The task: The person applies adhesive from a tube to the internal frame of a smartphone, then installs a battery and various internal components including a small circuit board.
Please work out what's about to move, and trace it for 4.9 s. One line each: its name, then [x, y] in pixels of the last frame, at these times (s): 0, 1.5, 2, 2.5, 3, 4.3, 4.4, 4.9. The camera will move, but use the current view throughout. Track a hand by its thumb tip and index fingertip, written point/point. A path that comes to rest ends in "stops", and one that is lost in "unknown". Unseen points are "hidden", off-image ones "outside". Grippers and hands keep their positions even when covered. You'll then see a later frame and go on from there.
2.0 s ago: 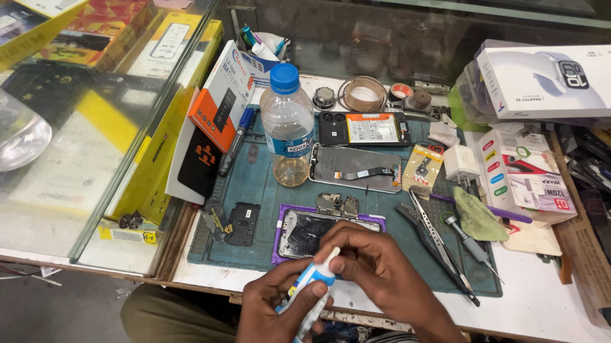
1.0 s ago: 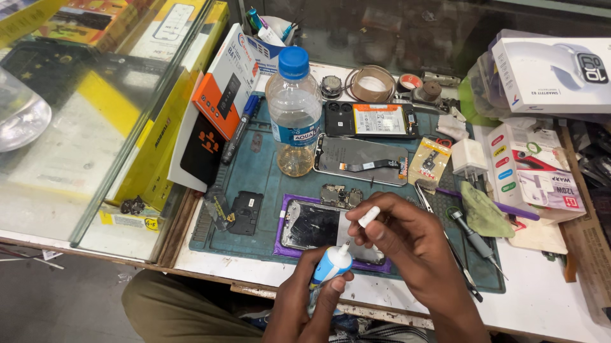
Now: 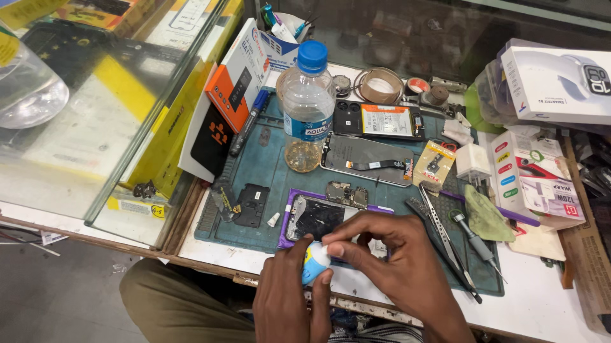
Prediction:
white and blue adhesive tube: [313, 269] [312, 274] [311, 271] [313, 274] [328, 273] hidden hidden hidden
left hand: [328, 267]/[306, 235] [320, 273]/[298, 235] [296, 265]/[297, 224] [311, 264]/[301, 230] [356, 286]/[326, 243] [384, 331]/[382, 306] [384, 331]/[381, 306] [381, 324]/[376, 299]
right hand: [332, 250]/[331, 242] [326, 303]/[317, 253] [334, 298]/[327, 264] [330, 285]/[323, 268] [333, 307]/[326, 256] [414, 332]/[395, 308] [401, 338]/[389, 315] outside/[380, 318]

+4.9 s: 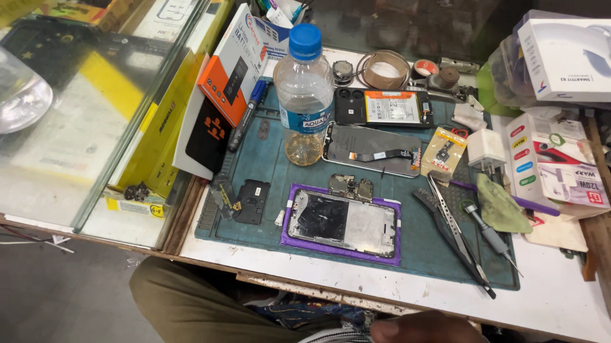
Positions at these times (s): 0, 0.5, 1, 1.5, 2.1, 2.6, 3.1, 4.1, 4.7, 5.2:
white and blue adhesive tube: hidden hidden [336, 293] [331, 269] [334, 265] [332, 262] [390, 264] [401, 257] [410, 265] [418, 277]
left hand: [387, 331]/[381, 305] [376, 313]/[368, 284] [361, 302]/[331, 254] [310, 253]/[314, 217] [313, 249]/[314, 216] [316, 257]/[307, 218] [384, 279]/[365, 239] [349, 263]/[342, 240] [340, 259]/[328, 244] [336, 257]/[323, 244]
right hand: outside/[387, 321] [374, 323]/[361, 284] [372, 326]/[364, 265] [380, 278]/[382, 278] [362, 290]/[362, 283] [364, 289]/[357, 270] [442, 263]/[381, 244] [436, 238]/[389, 238] [441, 254]/[394, 243] [444, 276]/[405, 250]

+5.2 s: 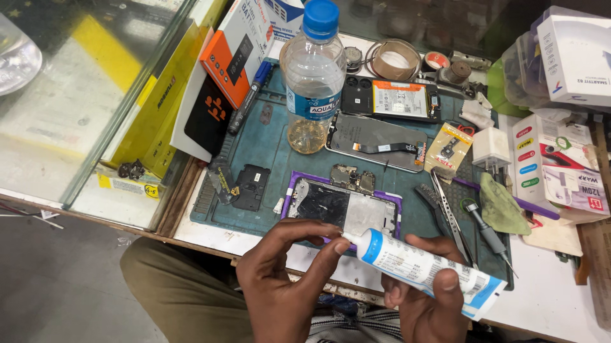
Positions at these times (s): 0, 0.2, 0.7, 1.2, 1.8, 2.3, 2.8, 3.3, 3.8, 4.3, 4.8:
white and blue adhesive tube: [425, 271] [429, 267] [442, 260] [455, 255] [470, 235] [453, 240] [453, 241] [451, 265] [390, 238] [383, 234] [382, 231]
black and silver smartphone frame: [344, 211] [344, 211] [344, 211] [344, 211] [344, 211] [345, 216] [350, 212] [346, 224] stops
left hand: [346, 246]/[333, 231] [341, 246]/[334, 232] [342, 249]/[331, 232] [285, 236]/[292, 244] [271, 222]/[292, 228] [319, 250]/[294, 143] [335, 240]/[324, 160] [326, 209]/[322, 178] [273, 194]/[329, 170] [269, 195]/[324, 173] [272, 197]/[325, 175]
right hand: [454, 272]/[412, 242] [464, 264]/[417, 240] [475, 253]/[428, 232] [489, 251]/[442, 228] [474, 237]/[461, 203] [450, 235]/[441, 208] [450, 236]/[440, 210] [467, 283]/[439, 240] [403, 229]/[375, 213] [394, 217]/[368, 210] [391, 218]/[366, 206]

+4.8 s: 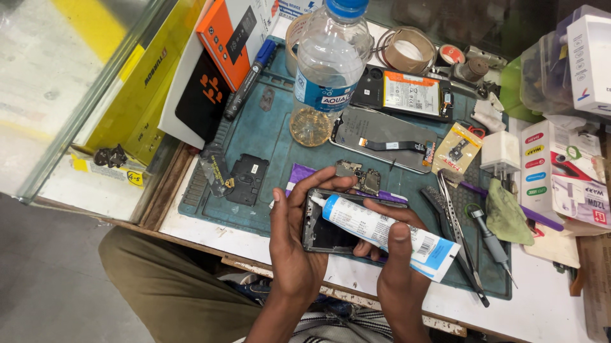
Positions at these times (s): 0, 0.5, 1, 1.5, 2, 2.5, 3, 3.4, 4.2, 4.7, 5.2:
white and blue adhesive tube: [388, 235] [387, 237] [392, 235] [393, 239] [397, 240] [408, 241] [423, 248] [429, 250] [448, 253] [452, 254] [457, 255]
left hand: [272, 190]/[332, 170] [272, 193]/[332, 170] [274, 191]/[331, 170] [317, 209]/[331, 168] [317, 201]/[331, 168] [316, 198]/[329, 166] [318, 198]/[330, 165] stops
right hand: [401, 223]/[371, 205] [400, 226]/[371, 208] [398, 222]/[375, 203] [395, 230]/[378, 208] [399, 230]/[381, 209] [413, 228]/[395, 208] [427, 234]/[409, 213] [432, 236]/[415, 218] [452, 238]/[433, 222] [457, 237]/[438, 221] [466, 237]/[448, 223]

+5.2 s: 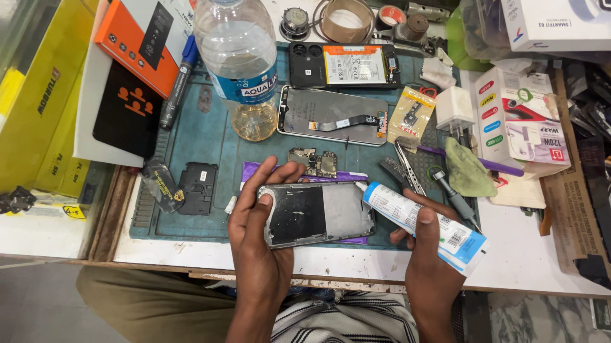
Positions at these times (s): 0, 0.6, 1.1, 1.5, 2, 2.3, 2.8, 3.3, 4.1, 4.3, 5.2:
white and blue adhesive tube: [422, 226] [428, 227] [427, 231] [426, 242] [427, 269] [429, 276] [411, 243] [423, 283] [422, 282] stops
right hand: [426, 207]/[410, 195] [430, 207]/[414, 197] [425, 213]/[417, 199] [417, 224]/[416, 209] [416, 252]/[418, 234] [417, 258]/[421, 239] [398, 230]/[409, 208] [410, 269]/[420, 245] stops

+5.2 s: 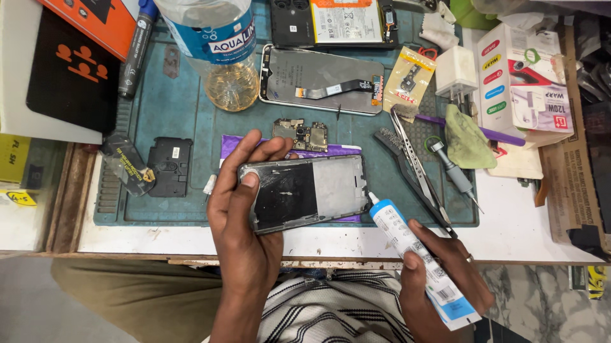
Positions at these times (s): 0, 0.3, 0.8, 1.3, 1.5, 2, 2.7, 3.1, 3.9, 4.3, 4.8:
white and blue adhesive tube: [423, 260] [419, 256] [420, 257] [410, 240] [422, 271] [453, 208] [390, 223] [381, 212] [380, 208] [388, 213] [344, 249]
black and silver smartphone frame: [305, 192] [305, 192] [301, 191] [302, 191] [303, 191] [312, 204] [266, 170] stops
left hand: [253, 176]/[257, 134] [254, 175]/[256, 133] [254, 174]/[251, 132] [260, 172]/[255, 136] [258, 173]/[253, 137] [276, 208]/[253, 156] [238, 184]/[228, 164] [240, 189]/[230, 169] [241, 189]/[228, 171] stops
right hand: [410, 246]/[419, 221] [404, 242]/[415, 216] [405, 243]/[417, 218] [395, 230]/[406, 204] [407, 265]/[420, 234] [456, 209]/[446, 172] [389, 222]/[387, 201] [377, 208]/[376, 193] [368, 202]/[373, 193] [366, 202]/[378, 187] [321, 232]/[329, 203]

